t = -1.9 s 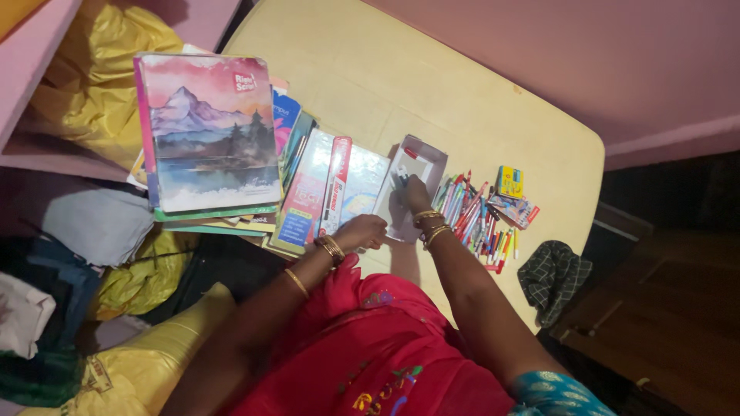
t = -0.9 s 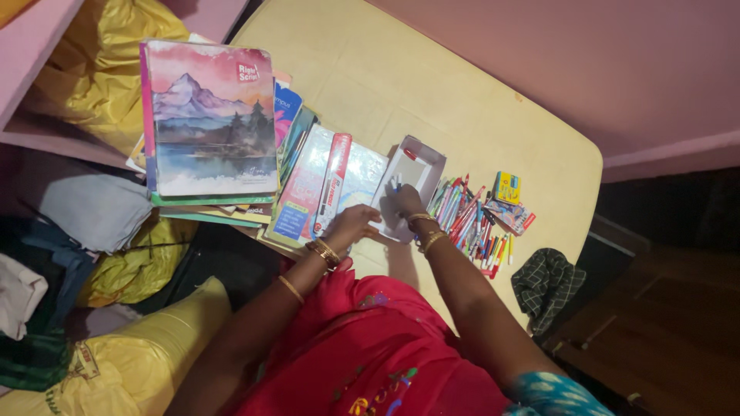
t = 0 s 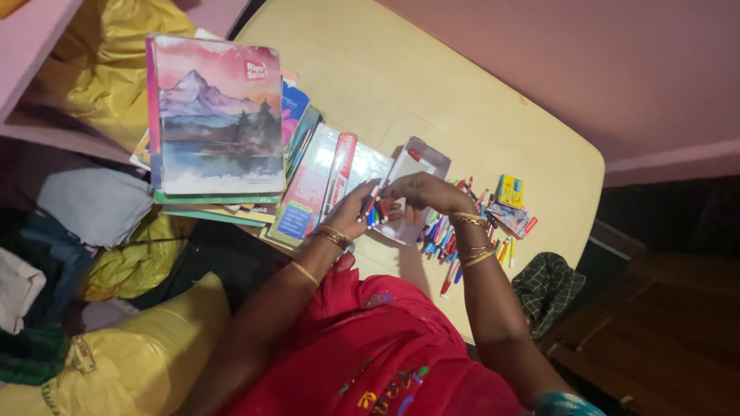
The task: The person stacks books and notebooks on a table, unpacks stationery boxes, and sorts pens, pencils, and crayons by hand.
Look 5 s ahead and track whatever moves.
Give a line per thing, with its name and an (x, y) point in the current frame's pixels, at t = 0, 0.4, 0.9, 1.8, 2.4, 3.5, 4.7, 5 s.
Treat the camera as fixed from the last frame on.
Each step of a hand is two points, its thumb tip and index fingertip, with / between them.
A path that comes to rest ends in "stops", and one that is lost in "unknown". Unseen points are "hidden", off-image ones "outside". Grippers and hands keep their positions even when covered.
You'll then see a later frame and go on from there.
lavender cardboard box: (413, 187) (407, 193) (405, 196) (405, 196) (405, 196) (405, 196) (421, 171) (492, 190)
bunch of dark sketch pens: (375, 209) (373, 214) (369, 214) (438, 246) (453, 267) (411, 205) (350, 196) (378, 210)
small red cap: (414, 155) (411, 156) hidden hidden hidden (498, 276) stops
left hand: (372, 180)/(386, 186) (377, 187)/(384, 187) (385, 205)/(388, 199) (455, 241)/(464, 221) (470, 258)/(479, 260) (429, 205)/(420, 197) (354, 178)/(355, 178) (385, 192)/(387, 190)
right hand: (399, 190)/(390, 198) (415, 163)/(414, 151) (389, 192)/(401, 178) (508, 282)/(512, 276) (489, 236)/(475, 227) (432, 206)/(409, 198) (426, 208)/(432, 199) (523, 237)/(518, 225)

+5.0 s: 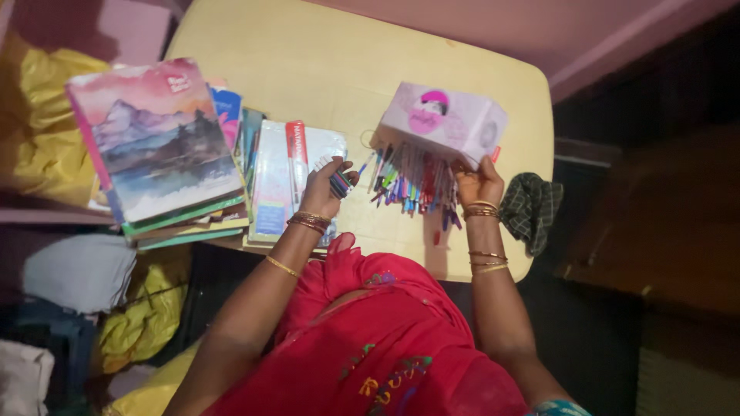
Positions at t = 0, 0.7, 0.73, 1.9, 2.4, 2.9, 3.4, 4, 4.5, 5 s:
lavender cardboard box: (443, 122) (567, 132) (563, 130) (509, 139) stops
bunch of dark sketch pens: (339, 181) (424, 169) (428, 167) (447, 170) (460, 168) (458, 170) (454, 174) (454, 176) (471, 179) (489, 134)
left hand: (338, 161)/(340, 159) (423, 155)/(433, 147) (425, 154)/(435, 147) (441, 156)/(450, 154) (438, 137)/(460, 140) (447, 155)/(457, 157) (448, 163)/(456, 161) (442, 145)/(461, 153) (451, 153)/(468, 170) (447, 155)/(455, 158)
right hand: (489, 156)/(480, 147) (576, 151)/(570, 150) (572, 151)/(567, 152) (468, 161)/(464, 149) (458, 166)/(466, 145) (465, 160)/(459, 145) (458, 172)/(463, 146) (456, 163)/(458, 151) (456, 176)/(453, 160) (480, 129)/(482, 124)

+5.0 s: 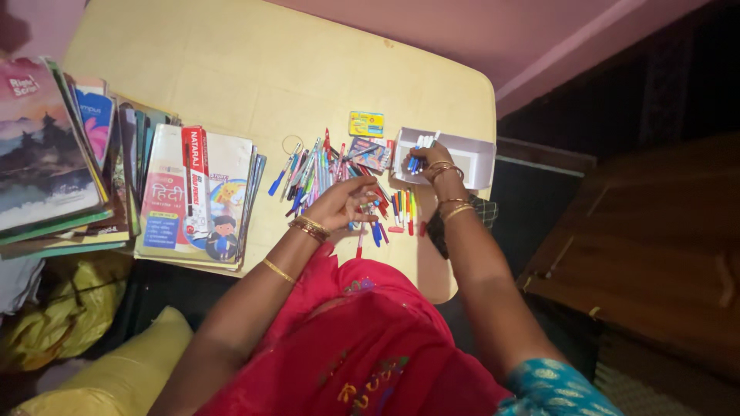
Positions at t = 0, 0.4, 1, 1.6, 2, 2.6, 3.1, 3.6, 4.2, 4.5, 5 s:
bunch of dark sketch pens: (419, 156) (407, 160) (405, 164) stops
bunch of bright sketch pens: (404, 205) (404, 205) (404, 205) (404, 205) (406, 203) (397, 197) (397, 196) (357, 194) (375, 185) (374, 184) (380, 186)
left hand: (364, 179)/(375, 182) (355, 173)/(368, 176) (358, 176)/(371, 178) (359, 183)/(372, 185) (367, 188)/(375, 192) (351, 188)/(360, 189) (354, 191)/(363, 194) (346, 173)/(368, 192) (365, 181)/(377, 174) (368, 182)/(371, 167) (364, 187)/(375, 179)
right hand: (413, 148)/(417, 144) (401, 158)/(402, 157) (414, 163)/(417, 167) (424, 167)/(421, 166) (405, 213)/(417, 198) (400, 212)/(408, 192) (389, 207)/(389, 206) (366, 203)/(359, 186) (376, 191)/(378, 171) (373, 181)/(371, 170) (385, 169)/(378, 167)

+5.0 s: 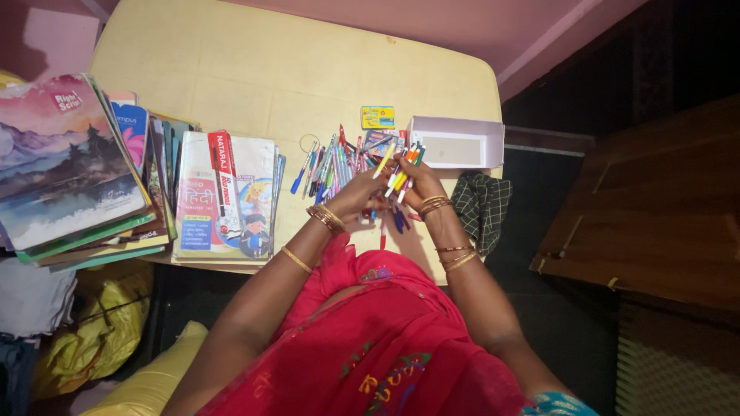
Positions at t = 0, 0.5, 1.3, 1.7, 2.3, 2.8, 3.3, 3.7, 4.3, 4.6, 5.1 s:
bunch of bright sketch pens: (401, 172) (403, 159) (382, 176) (373, 175) (375, 191) (378, 201) (351, 202) (354, 196) (351, 188) (353, 189) (362, 184)
purple sketch pen: hidden hidden hidden hidden hidden (411, 225) (395, 213) (367, 196) (363, 187) (366, 188) (372, 183)
dark green sketch pen: hidden hidden hidden hidden (387, 258) (387, 258) (387, 258) (389, 251) (392, 242) (393, 187) hidden
left hand: (384, 175)/(393, 167) (378, 167)/(390, 188) (379, 155)/(388, 150) (374, 161)/(375, 136) (376, 166)/(383, 158) (379, 181)/(388, 173) (353, 182)/(363, 175) (357, 176)/(368, 171) (351, 165)/(368, 162) (353, 167)/(368, 161) (367, 171)/(373, 153)
right hand: (403, 157)/(396, 156) (392, 160)/(393, 150) (400, 175)/(410, 150) (419, 183)/(416, 185) (407, 255)/(416, 244) (410, 230)/(413, 223) (393, 219)/(396, 224) (375, 212)/(377, 220) (383, 250)/(389, 254) (387, 198)/(389, 200) (407, 184)/(380, 189)

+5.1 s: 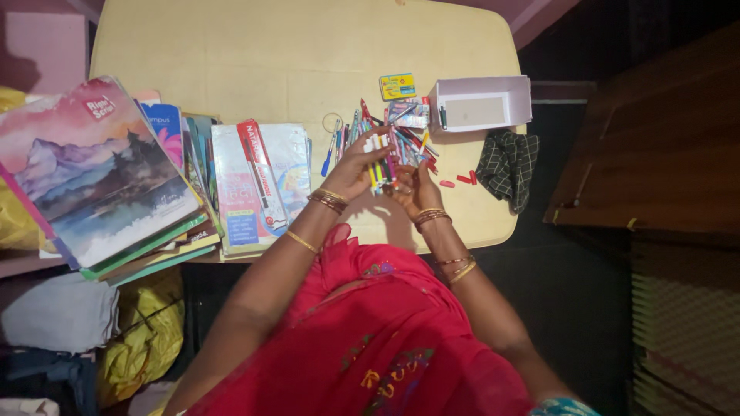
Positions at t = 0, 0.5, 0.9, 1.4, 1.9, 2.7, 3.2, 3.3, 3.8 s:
bunch of bright sketch pens: (379, 164) (396, 146) (405, 129) (413, 148) (444, 119) (444, 110) stops
left hand: (384, 150)/(387, 129) (415, 144)/(411, 127) (430, 128)/(424, 124) (407, 132)/(413, 142) (434, 130)/(432, 121) (395, 137)/(404, 131) (387, 142)/(400, 137) (385, 144)/(396, 139) (379, 151)/(389, 145)
right hand: (426, 157)/(399, 165) (447, 138)/(409, 127) (445, 123)/(412, 119) (400, 170)/(407, 146) (436, 122)/(438, 100) (452, 105)/(456, 109) (442, 114)/(443, 92) (442, 116)/(445, 91) (445, 118)/(436, 88)

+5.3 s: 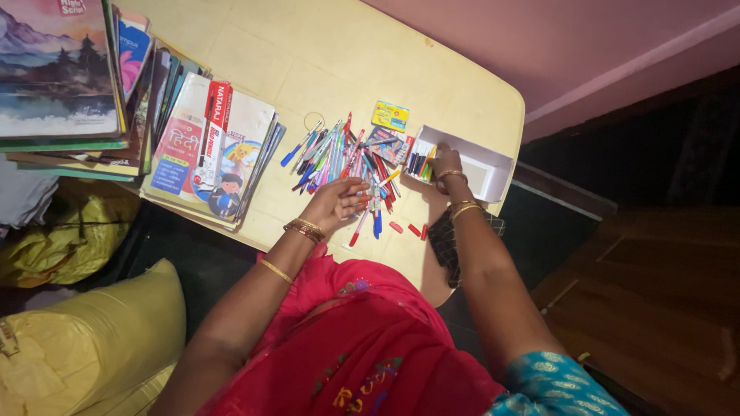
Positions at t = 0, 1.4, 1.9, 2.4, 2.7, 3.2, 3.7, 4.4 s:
right hand: (427, 160)/(438, 145) (432, 167)/(437, 143) (432, 163)/(435, 158) (439, 167)/(436, 164) (428, 162)/(424, 154) (429, 160)/(426, 156) (433, 177)/(445, 156) (412, 229)/(419, 223)

